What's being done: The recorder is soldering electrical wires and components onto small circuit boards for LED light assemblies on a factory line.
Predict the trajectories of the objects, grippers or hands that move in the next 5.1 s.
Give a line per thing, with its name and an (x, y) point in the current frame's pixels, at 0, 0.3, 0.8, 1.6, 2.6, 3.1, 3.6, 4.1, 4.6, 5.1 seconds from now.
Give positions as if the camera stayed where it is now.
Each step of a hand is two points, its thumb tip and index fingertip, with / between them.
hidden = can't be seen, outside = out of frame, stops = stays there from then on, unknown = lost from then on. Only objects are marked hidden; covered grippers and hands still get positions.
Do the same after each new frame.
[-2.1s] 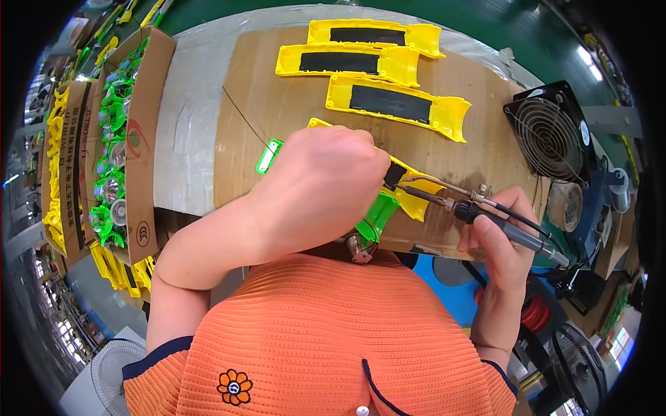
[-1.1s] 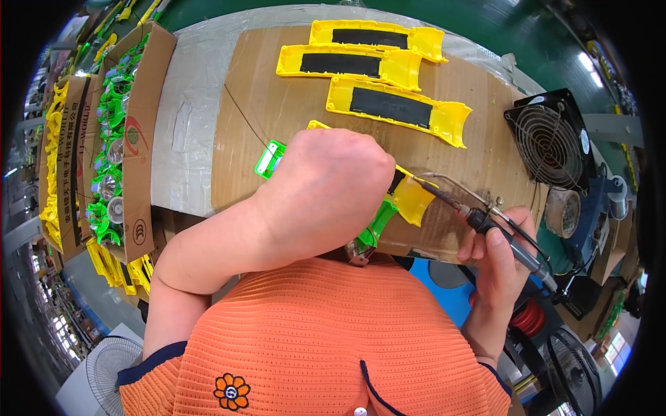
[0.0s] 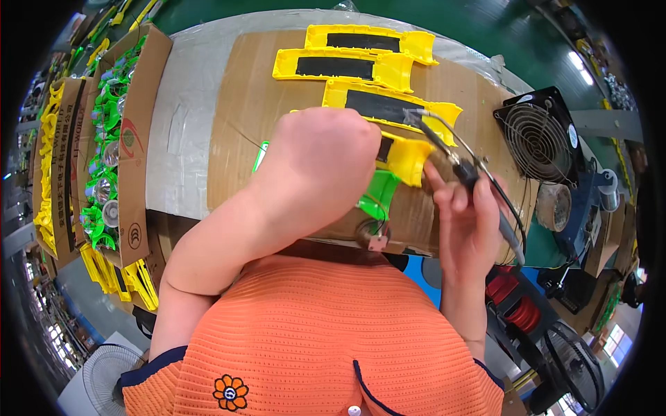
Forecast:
soldering iron: (467, 175) (477, 217) (442, 238) (422, 231) (485, 204) (494, 211) (492, 210) (508, 208) (512, 192) (516, 188)
yellow shell with black panel: (383, 149) (352, 137) (352, 137) (352, 137) (356, 138) (335, 165) outside outside stops
green shell with circuit board: (373, 194) (331, 180) (348, 185) (356, 185) (337, 185) (338, 196) outside outside stops
yellow shell with black panel: (387, 109) (387, 109) (387, 109) (387, 109) (387, 109) (387, 109) (387, 109) (409, 84) (367, 122) (352, 120)
left hand: (364, 158)/(354, 158) (248, 148)/(228, 151) (317, 194)/(331, 181) (322, 195)/(334, 187) (318, 142)/(319, 127) (289, 197)/(309, 158) outside (378, 102)/(396, 67) (317, 136)/(319, 121) (109, 98)/(118, 84)
right hand: (484, 190)/(481, 180) (494, 228)/(489, 224) (458, 244)/(465, 233) (433, 237)/(444, 229) (500, 210)/(495, 215) (506, 221)/(503, 220) (506, 222)/(500, 221) (520, 218)/(514, 215) (527, 200)/(509, 213) (530, 198)/(518, 194)

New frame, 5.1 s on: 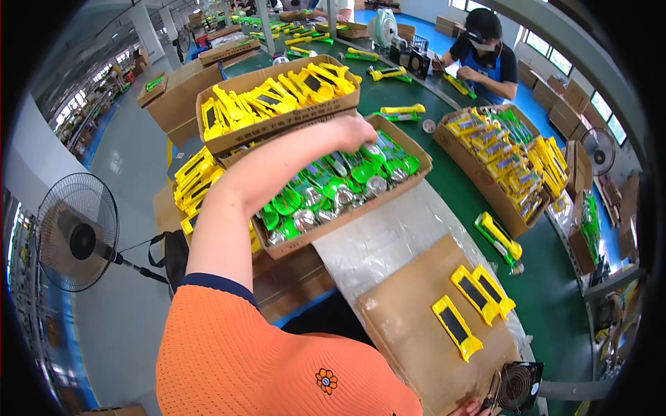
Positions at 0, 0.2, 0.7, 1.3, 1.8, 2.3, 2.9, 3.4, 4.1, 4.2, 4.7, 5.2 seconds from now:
soldering iron: (487, 404) (485, 407) outside outside outside outside hidden hidden hidden hidden hidden hidden
cardboard box of yellow battery housings: (495, 166) (495, 166) (495, 166) (495, 166) (485, 153) (484, 156) (481, 154) (492, 158) (507, 192) (504, 196) outside hidden
left hand: (356, 143)/(369, 144) (366, 148)/(372, 147) (437, 178)/(455, 181) (488, 178)/(480, 183) (488, 165)/(482, 165) (488, 168)/(482, 165) (470, 153)/(471, 155) (471, 160)/(475, 161) (462, 169)/(467, 180) (443, 136)/(453, 153) unknown
right hand: (491, 411)/(486, 406) (486, 414)/(484, 412) outside outside outside outside (521, 249)/(552, 211) (520, 226)/(539, 183) (533, 300)/(565, 273) (546, 313)/(595, 290) unknown

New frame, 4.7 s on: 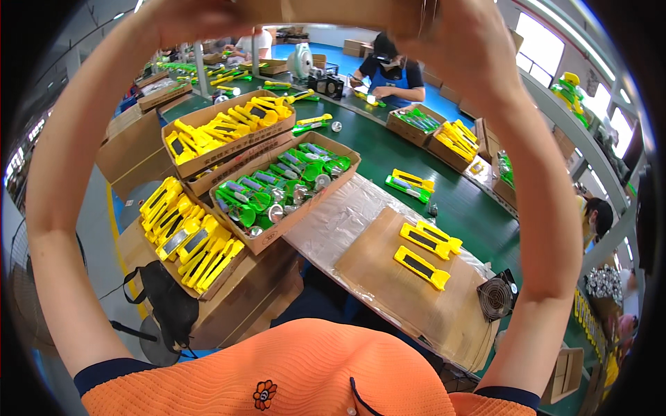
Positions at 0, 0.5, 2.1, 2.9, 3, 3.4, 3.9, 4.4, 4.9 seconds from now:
soldering iron: hidden hidden (512, 348) (496, 302) (493, 297) (495, 304) (478, 291) (465, 285) (468, 290)
yellow shell with black panel: (419, 267) (419, 267) (419, 267) (404, 278) (415, 281) (407, 257) stops
green shell with circuit board: hidden hidden hidden hidden hidden hidden (289, 161) (320, 151) (392, 268)
cardboard box of yellow battery housings: (328, 12) outside hidden hidden hidden hidden hidden hidden hidden
left hand: outside/(258, 5) outside (452, 82)/(451, 58) (424, 270)/(434, 243) (422, 288)/(438, 263) (356, 201)/(359, 198) (279, 165)/(290, 158) (305, 155)/(317, 141) (379, 269)/(387, 249)

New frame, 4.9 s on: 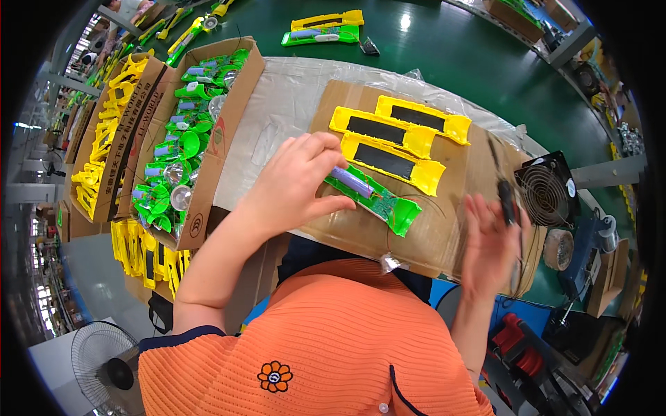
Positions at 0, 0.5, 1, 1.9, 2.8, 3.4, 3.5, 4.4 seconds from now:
soldering iron: (506, 192) (462, 250) (445, 240) (438, 235) (497, 237) (458, 193) (465, 213) (472, 228)
yellow shell with black panel: (387, 162) (387, 162) (387, 162) (387, 162) (387, 162) (395, 163) (415, 184) (437, 201)
green shell with circuit board: (366, 192) (379, 198) (382, 201) (386, 205) (351, 180) (375, 199) (390, 218) (408, 222)
left hand: (347, 199)/(346, 163) (372, 207)/(379, 196) (370, 209)/(373, 202) (369, 206)/(367, 201) (418, 210)/(427, 198) (354, 164)/(354, 157) (377, 179)/(378, 172) (400, 188)/(403, 185)
right hand: (516, 230)/(517, 204) (465, 257)/(475, 248) (457, 243)/(463, 239) (449, 238)/(455, 235) (509, 244)/(503, 240) (466, 199)/(468, 198) (476, 217)/(476, 216) (483, 234)/(487, 228)

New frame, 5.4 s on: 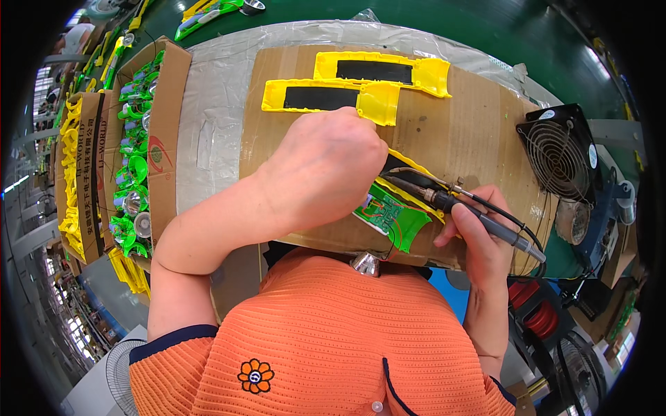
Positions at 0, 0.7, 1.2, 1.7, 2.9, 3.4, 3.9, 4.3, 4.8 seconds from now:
soldering iron: (443, 202) (448, 203) (445, 204) (445, 204) (483, 232) (488, 231) (492, 222) (483, 221) (486, 221)
yellow shell with black panel: (406, 178) (408, 179) (406, 179) (406, 180) (417, 184) (409, 171) (424, 178) (427, 181) (439, 192)
left hand: (366, 163)/(353, 165) (364, 163)/(352, 163) (364, 162)/(353, 164) (363, 162)/(350, 163) (370, 170)/(363, 162) (405, 203)/(408, 198) (406, 186)/(402, 183) stops
right hand: (457, 207)/(464, 204) (461, 211)/(468, 207) (461, 209)/(466, 206) (458, 210)/(465, 206) (494, 243)/(496, 235) (503, 241)/(499, 234) (507, 229)/(510, 222) (493, 231)/(502, 224) (497, 230)/(506, 226)

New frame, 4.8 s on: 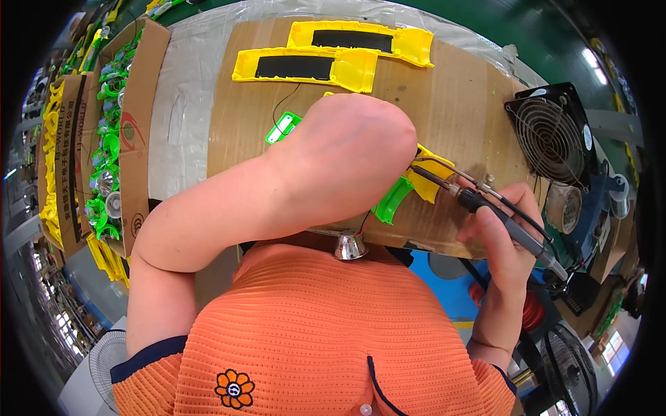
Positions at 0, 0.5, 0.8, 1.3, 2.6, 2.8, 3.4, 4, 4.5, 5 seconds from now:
soldering iron: (470, 200) (486, 204) (487, 192) (486, 186) (435, 167) (427, 165) (399, 164) (396, 162) (436, 174) (457, 187)
yellow shell with black panel: (418, 166) (418, 164) (416, 166) (384, 142) (361, 137) (361, 139) (357, 137) (356, 137) (362, 141) (364, 138)
green shell with circuit board: (387, 198) (387, 198) (387, 198) (387, 198) (329, 173) stops
left hand: (387, 157)/(376, 153) (385, 160)/(377, 155) (384, 159)/(376, 154) (354, 171)/(354, 168) (298, 117)/(296, 110) (312, 127)/(313, 120) (310, 122)/(306, 123) (308, 120)/(301, 122) (307, 119)/(301, 121) (307, 115)/(304, 119)
right hand: (483, 209)/(492, 205) (501, 214)/(500, 211) (507, 203)/(498, 193) (504, 199)/(499, 193) (450, 182)/(457, 172) (440, 174)/(448, 168) (411, 172)/(424, 166) (407, 169)/(419, 166) (445, 182)/(454, 179) (470, 200)/(471, 193)

